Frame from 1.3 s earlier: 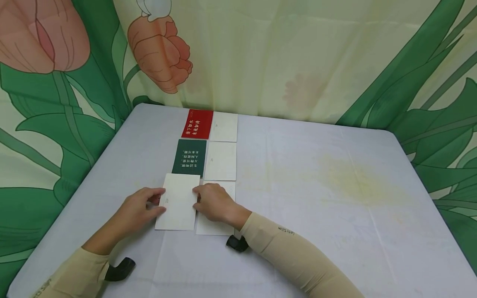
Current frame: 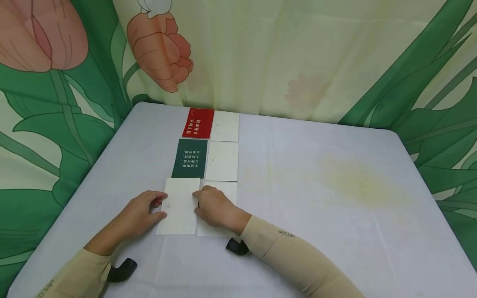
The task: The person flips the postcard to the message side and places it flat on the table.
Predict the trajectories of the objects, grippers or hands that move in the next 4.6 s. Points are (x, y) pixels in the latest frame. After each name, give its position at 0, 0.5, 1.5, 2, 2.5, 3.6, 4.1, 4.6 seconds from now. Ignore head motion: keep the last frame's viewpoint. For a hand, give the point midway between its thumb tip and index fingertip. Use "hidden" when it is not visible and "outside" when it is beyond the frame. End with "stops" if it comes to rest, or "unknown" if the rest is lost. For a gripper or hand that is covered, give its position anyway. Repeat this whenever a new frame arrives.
left hand: (167, 207) (168, 208) (170, 207) (168, 186) (172, 166) (183, 167) (182, 167) (177, 163)
right hand: (197, 204) (196, 203) (196, 203) (194, 188) (199, 167) (198, 167) (197, 164) (196, 159)

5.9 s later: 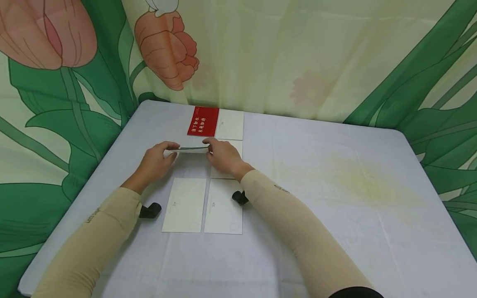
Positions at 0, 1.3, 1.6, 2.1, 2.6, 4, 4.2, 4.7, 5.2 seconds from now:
left hand: (178, 150) (172, 140) (174, 142) (179, 145) (184, 150) (185, 154) stops
right hand: (207, 147) (210, 140) (208, 141) (207, 144) (210, 150) (209, 157) stops

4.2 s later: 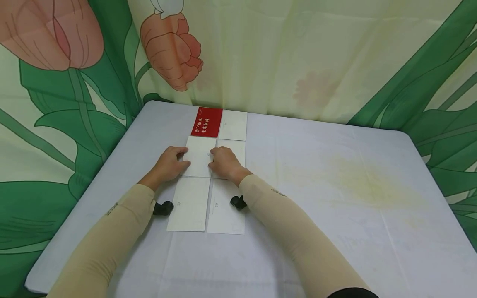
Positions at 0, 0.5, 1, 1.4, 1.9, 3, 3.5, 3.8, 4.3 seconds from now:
left hand: (189, 155) (189, 156) (190, 156) (191, 156) (189, 139) (197, 126) (198, 129) (198, 128) (194, 123)
right hand: (213, 157) (212, 158) (212, 157) (211, 157) (210, 148) (214, 129) (213, 133) (215, 131) (213, 126)

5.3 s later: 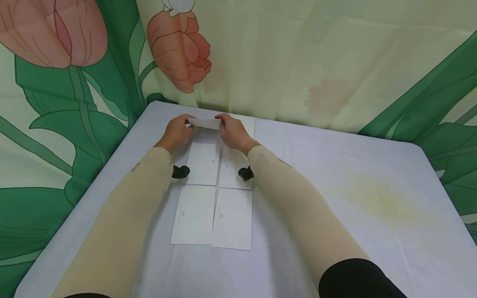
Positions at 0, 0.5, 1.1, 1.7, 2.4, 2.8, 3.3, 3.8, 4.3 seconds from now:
left hand: (195, 123) (196, 121) (196, 112) (201, 115) (202, 122) (202, 125) (202, 128) stops
right hand: (220, 120) (223, 119) (228, 110) (226, 114) (224, 126) (225, 130) (223, 133) stops

